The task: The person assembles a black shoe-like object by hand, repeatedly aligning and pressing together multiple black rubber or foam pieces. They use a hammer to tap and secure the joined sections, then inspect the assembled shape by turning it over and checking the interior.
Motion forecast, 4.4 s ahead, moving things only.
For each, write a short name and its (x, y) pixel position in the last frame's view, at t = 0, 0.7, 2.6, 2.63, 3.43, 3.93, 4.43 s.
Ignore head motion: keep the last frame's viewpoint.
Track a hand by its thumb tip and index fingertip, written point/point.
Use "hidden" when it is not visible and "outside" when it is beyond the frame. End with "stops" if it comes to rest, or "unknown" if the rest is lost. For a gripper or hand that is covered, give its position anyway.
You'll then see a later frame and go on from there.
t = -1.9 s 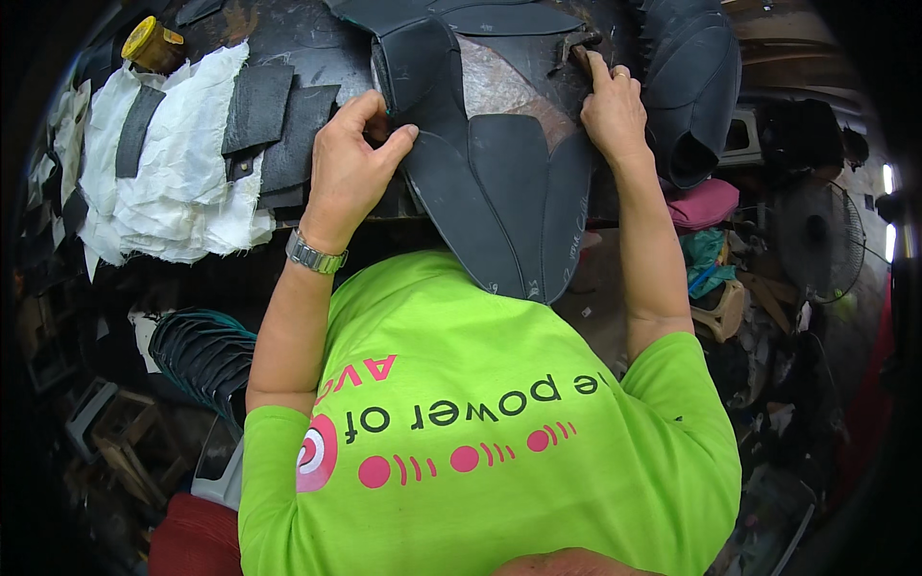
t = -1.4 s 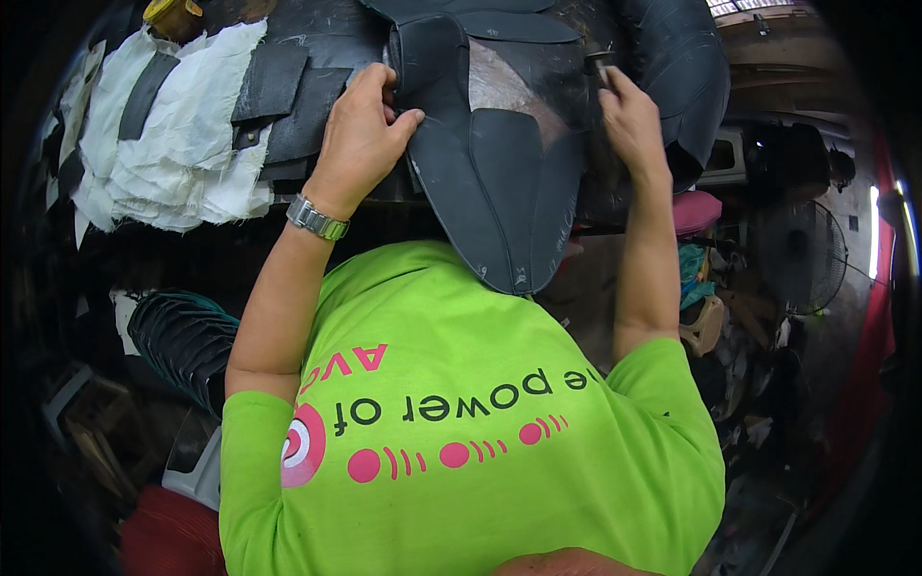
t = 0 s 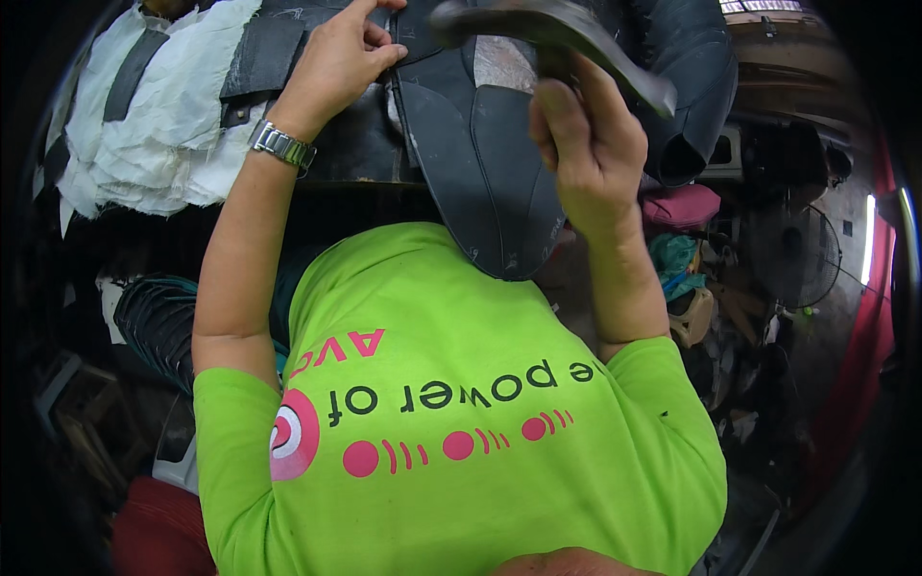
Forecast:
black shoe upper with teal lining: (468, 137) (484, 139) (463, 84) (459, 78) (470, 133) (488, 129) (491, 158)
hammer with wooden handle: (559, 50) (632, 125) (580, 79) (580, 79) (580, 79) (559, 47) (598, 66)
left hand: (393, 53)/(394, 19) (425, 73)/(428, 24) (404, 71)/(416, 40) (407, 73)/(416, 40) (422, 103)/(428, 47) (455, 108)/(470, 41) (525, 131)/(507, 100)
right hand: (518, 100)/(509, 62) (567, 150)/(568, 119) (412, 196)/(415, 125) (410, 187)/(418, 114) (451, 186)/(486, 122) (559, 78)/(562, 38) outside

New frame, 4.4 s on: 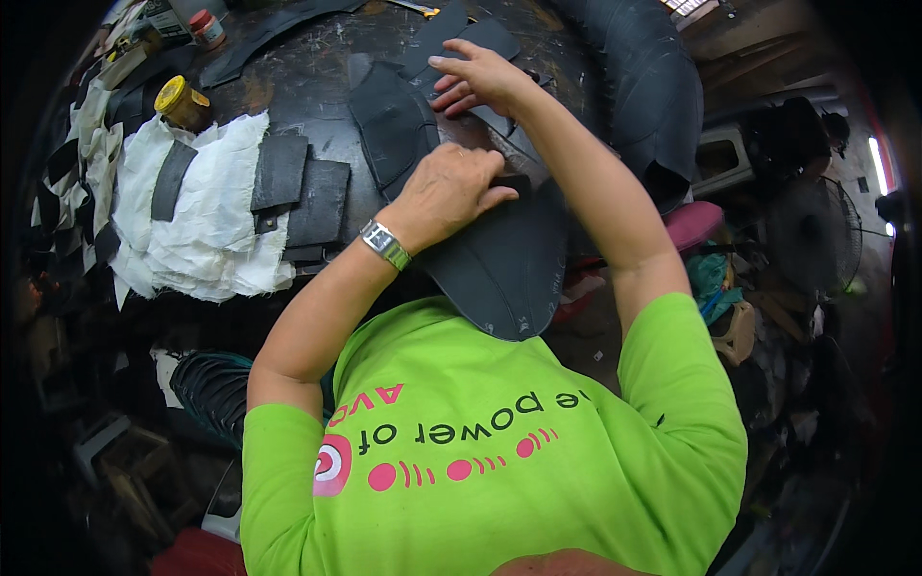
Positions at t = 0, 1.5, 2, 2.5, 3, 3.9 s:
black shoe upper with teal lining: (483, 230) (442, 184) (451, 195) (475, 190) (469, 194) (457, 215)
left hand: (509, 200)/(487, 175) (448, 119)/(436, 136) (433, 107)/(425, 124) (461, 133)/(464, 125) (468, 139)/(474, 128) (450, 199)/(441, 156)
right hand: (433, 67)/(449, 46) (468, 164)/(496, 88) (498, 260)/(481, 229) (500, 213)/(495, 175) unknown

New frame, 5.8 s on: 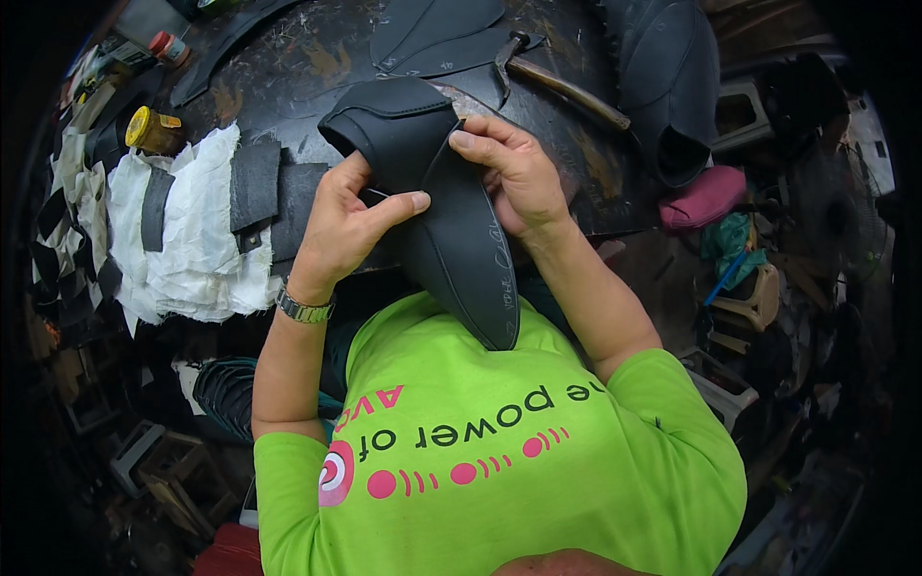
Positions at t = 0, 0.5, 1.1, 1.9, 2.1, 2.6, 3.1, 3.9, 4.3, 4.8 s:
black shoe upper with teal lining: (447, 199) (446, 222) (450, 207) (447, 220) (449, 223) (454, 212) (446, 221) (445, 226) (447, 215) (415, 158)
left hand: (422, 200)/(420, 149) (438, 212)/(394, 141) (433, 224)/(373, 196) (422, 231)/(390, 222) (424, 230)/(390, 223) (437, 243)/(406, 224) (411, 256)/(407, 240) (416, 230)/(407, 222) (421, 230)/(417, 215) (412, 198)/(427, 182)
right hand: (459, 133)/(450, 128) (431, 172)/(420, 172) (433, 183)/(428, 168) (431, 197)/(425, 179) (434, 206)/(428, 185) (453, 240)/(439, 203) (459, 239)/(440, 195) (460, 241)/(440, 192) (464, 234)/(435, 179) (513, 169)/(468, 98)

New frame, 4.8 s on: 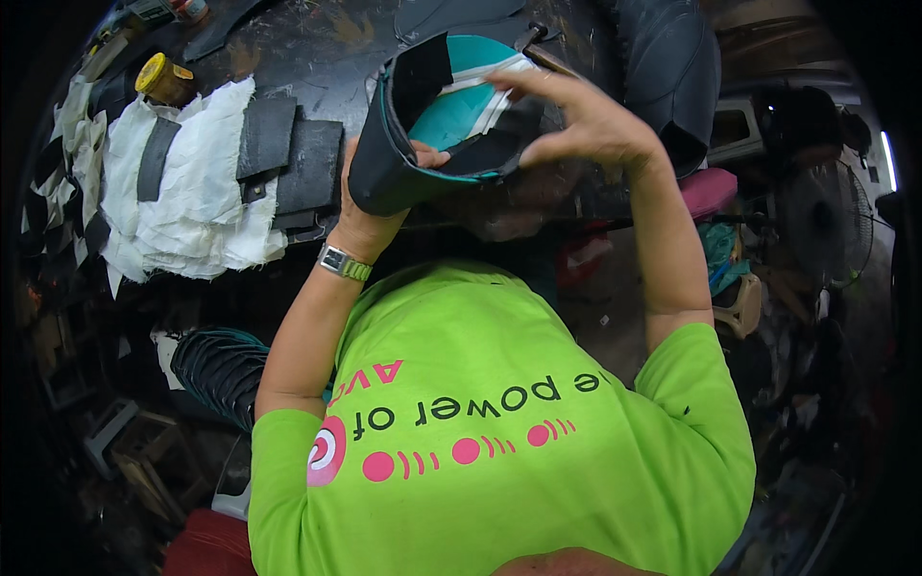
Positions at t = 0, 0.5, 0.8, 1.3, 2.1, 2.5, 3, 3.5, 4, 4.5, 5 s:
black shoe upper with teal lining: (429, 127) (447, 130) (445, 139) (442, 143) (445, 140) (460, 132) (472, 133) (481, 137) (496, 135) (486, 128) (479, 131)
hammer with wooden handle: (550, 60) (564, 58) (620, 65) (501, 160) (522, 133) (509, 142) (569, 136) (558, 144) (529, 200) (533, 185) (578, 128)
left hand: (422, 166)/(439, 151) (419, 192)/(447, 162) (422, 190)/(447, 164) (411, 187)/(418, 150) (360, 135)/(382, 114) (378, 109)/(400, 96) (389, 94)/(410, 86) (410, 99)/(427, 92) (416, 106)/(430, 96) (412, 100)/(423, 93) (400, 97)/(414, 91)
right hand: (525, 145)/(490, 73) (568, 73)/(564, 44) (615, 88)/(619, 53) (518, 187)/(501, 148) (498, 176)/(482, 145) (519, 166)/(513, 139) (548, 162)/(546, 136) (543, 183)/(544, 148) (530, 223)/(530, 192) (539, 211)/(538, 173) (548, 165)/(550, 139)

